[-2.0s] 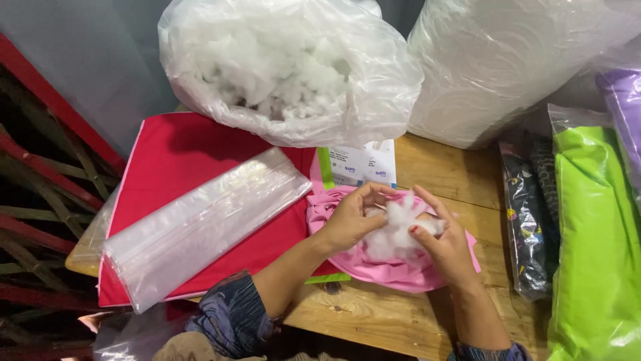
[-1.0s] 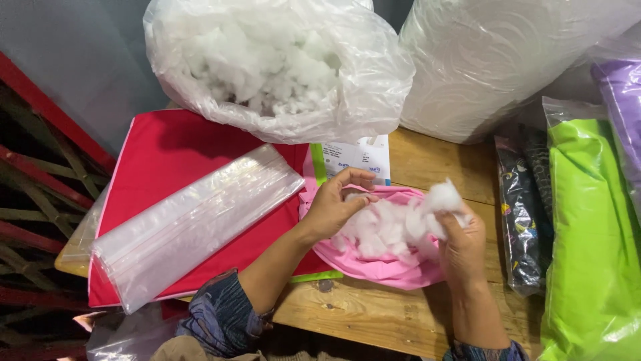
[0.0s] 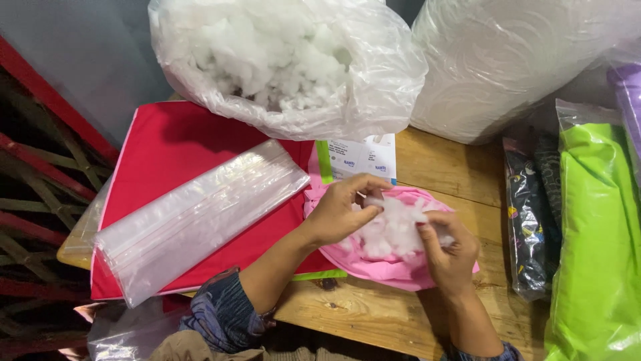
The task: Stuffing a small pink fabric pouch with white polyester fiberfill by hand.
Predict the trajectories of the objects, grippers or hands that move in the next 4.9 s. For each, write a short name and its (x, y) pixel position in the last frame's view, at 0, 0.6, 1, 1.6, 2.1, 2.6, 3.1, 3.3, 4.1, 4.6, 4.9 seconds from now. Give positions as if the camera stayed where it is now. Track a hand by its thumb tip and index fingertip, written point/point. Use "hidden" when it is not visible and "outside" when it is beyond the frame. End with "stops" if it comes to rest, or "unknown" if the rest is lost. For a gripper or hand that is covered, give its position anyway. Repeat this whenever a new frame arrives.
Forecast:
clump of white fiberfill: (399, 225) (385, 231) (401, 228) (399, 229) (392, 229) (408, 223) (396, 224) (396, 226) (395, 223) (405, 225) (399, 224)
left hand: (379, 208)/(391, 185) (369, 237)/(368, 235) (392, 220)/(393, 204) (392, 223)/(398, 216) (382, 225)/(384, 223) (394, 230)/(402, 205) (390, 227)/(401, 192) (398, 231)/(402, 210) (398, 232)/(401, 202) (392, 221)/(403, 207) (391, 233)/(393, 230)
right hand: (421, 220)/(422, 217) (392, 241)/(390, 230) (419, 220)/(417, 195) (412, 226)/(416, 213) (406, 245)/(405, 220) (443, 223)/(438, 194) (424, 220)/(426, 202) (410, 227)/(415, 199) (403, 226)/(409, 205) (446, 226)/(436, 220) (428, 251)/(419, 235)

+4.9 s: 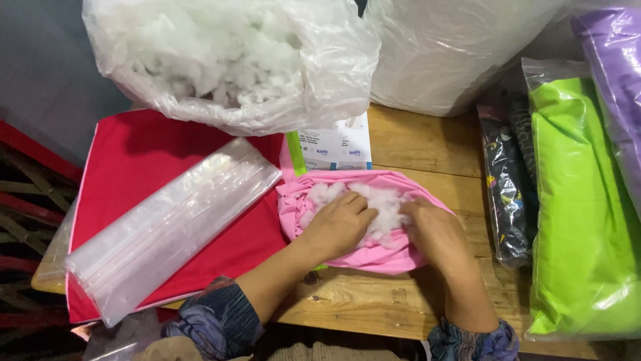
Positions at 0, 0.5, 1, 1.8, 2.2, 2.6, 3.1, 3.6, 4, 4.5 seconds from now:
pink fabric pouch: (365, 229) (365, 229) (365, 229) (368, 217) (372, 209) (372, 210) (370, 205) (369, 209) (373, 204) (363, 209)
clump of white fiberfill: (379, 209) (364, 214) (358, 212) (371, 206) (355, 204) (361, 206) (369, 201) (369, 201) (346, 206) (376, 204)
left hand: (368, 219)/(371, 216) (350, 203)/(357, 190) (354, 229)/(345, 197) (334, 194)/(325, 186) (312, 196)/(301, 193) (308, 175)/(307, 186) (319, 168)/(320, 180) (307, 158)/(308, 150) (320, 192)/(322, 176) (361, 200)/(366, 189)
right hand: (411, 232)/(400, 217) (375, 225)/(371, 193) (369, 227)/(358, 198) (415, 186)/(417, 175) (352, 222)/(352, 202) (388, 193)/(382, 177) (414, 150)/(407, 157) (438, 153)/(438, 145) (342, 225)/(343, 199) (401, 185)/(402, 178)

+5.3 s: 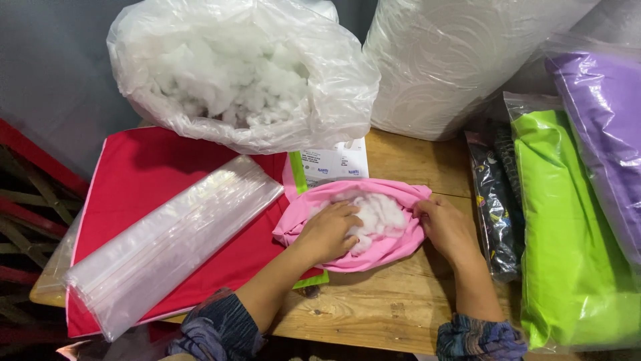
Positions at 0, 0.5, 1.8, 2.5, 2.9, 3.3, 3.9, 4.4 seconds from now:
clump of white fiberfill: (371, 217) (365, 217) (344, 230) stops
tuft of white fiberfill: hidden hidden hidden (212, 69) (300, 113) (354, 186) (368, 185) (349, 203)
left hand: (354, 239)/(360, 225) (359, 214)/(352, 208) (338, 188)/(327, 158) (212, 76)/(212, 69) (285, 114)/(294, 99) (347, 194)/(353, 185) (347, 201)/(341, 171) (354, 209)/(357, 185)
right hand: (421, 217)/(413, 217) (390, 216)/(381, 211) (342, 196)/(338, 165) (221, 77)/(213, 60) (306, 121)/(305, 93) (356, 196)/(359, 172) (370, 196)/(376, 180) (354, 210)/(350, 196)

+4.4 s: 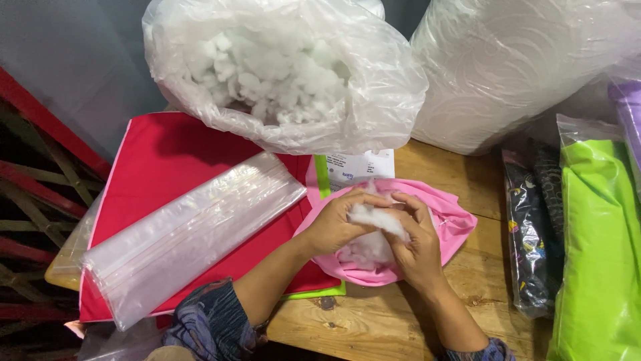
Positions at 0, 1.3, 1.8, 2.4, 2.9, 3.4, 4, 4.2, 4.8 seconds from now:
tuft of white fiberfill: (379, 218) (366, 208) (379, 207) (381, 208) (378, 224) (383, 217) (373, 220) (384, 233) (372, 209)
left hand: (383, 225)/(389, 200) (364, 203)/(367, 185) (346, 189)/(348, 170) (356, 196)/(359, 174) (372, 244)/(395, 188) (368, 225)/(383, 176) (376, 213)/(386, 190) (395, 270)/(404, 202) (358, 195)/(364, 187)
right hand: (383, 225)/(379, 210) (370, 242)/(395, 202) (430, 206)/(453, 183) (454, 198)/(465, 185) (383, 230)/(389, 215) (438, 203)/(442, 196) (378, 236)/(378, 221) (388, 227)/(388, 226) (416, 213)/(417, 204)

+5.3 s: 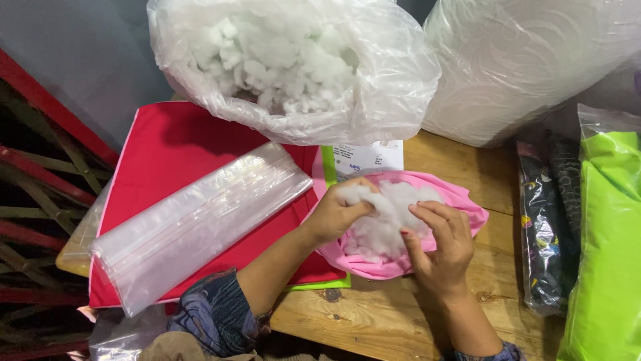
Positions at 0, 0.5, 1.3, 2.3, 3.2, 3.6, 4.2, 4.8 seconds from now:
tuft of white fiberfill: (379, 207) (393, 206) (382, 209) (389, 213) (386, 215) (394, 219) (385, 229) (388, 222)
left hand: (376, 206)/(381, 191) (379, 202)/(378, 193) (377, 212)/(389, 194) (382, 213)/(382, 203) (363, 217)/(385, 195) (379, 227)/(391, 206) (359, 234)/(362, 228) (383, 245)/(385, 208)
right hand: (404, 228)/(412, 208) (436, 205)/(444, 196) (384, 231)/(387, 215) (397, 226)/(412, 205) (408, 214)/(403, 196) (388, 245)/(383, 224) (399, 220)/(396, 206) (390, 224)/(390, 197)

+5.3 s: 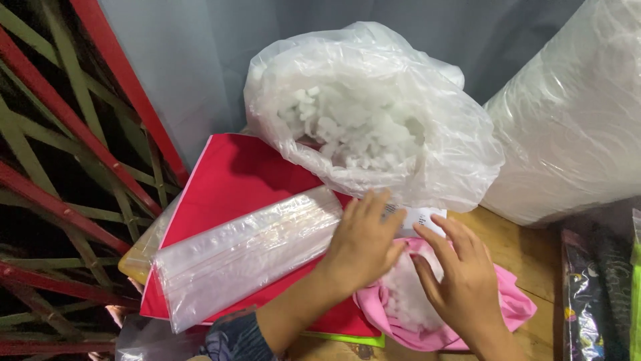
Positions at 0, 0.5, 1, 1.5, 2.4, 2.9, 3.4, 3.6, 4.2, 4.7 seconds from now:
handful of white fiberfill: hidden hidden (391, 136) (384, 137) (391, 130) (412, 140) (480, 162) (497, 204) (422, 276) (434, 281)
left hand: (404, 245)/(403, 210) (375, 168)/(370, 126) (373, 144)/(379, 134) (370, 142)/(375, 132) (364, 121)/(364, 125) (405, 174)/(398, 119) (379, 175)/(377, 139) (438, 199)/(435, 152) (440, 280)/(441, 247) (427, 274)/(427, 253)
right hand: (416, 254)/(420, 228) (383, 164)/(381, 121) (397, 139)/(394, 129) (399, 147)/(401, 129) (399, 149)/(426, 102) (404, 147)/(407, 132) (460, 160)/(471, 143) (479, 197)/(479, 218) (408, 309)/(425, 257) (455, 290)/(477, 262)

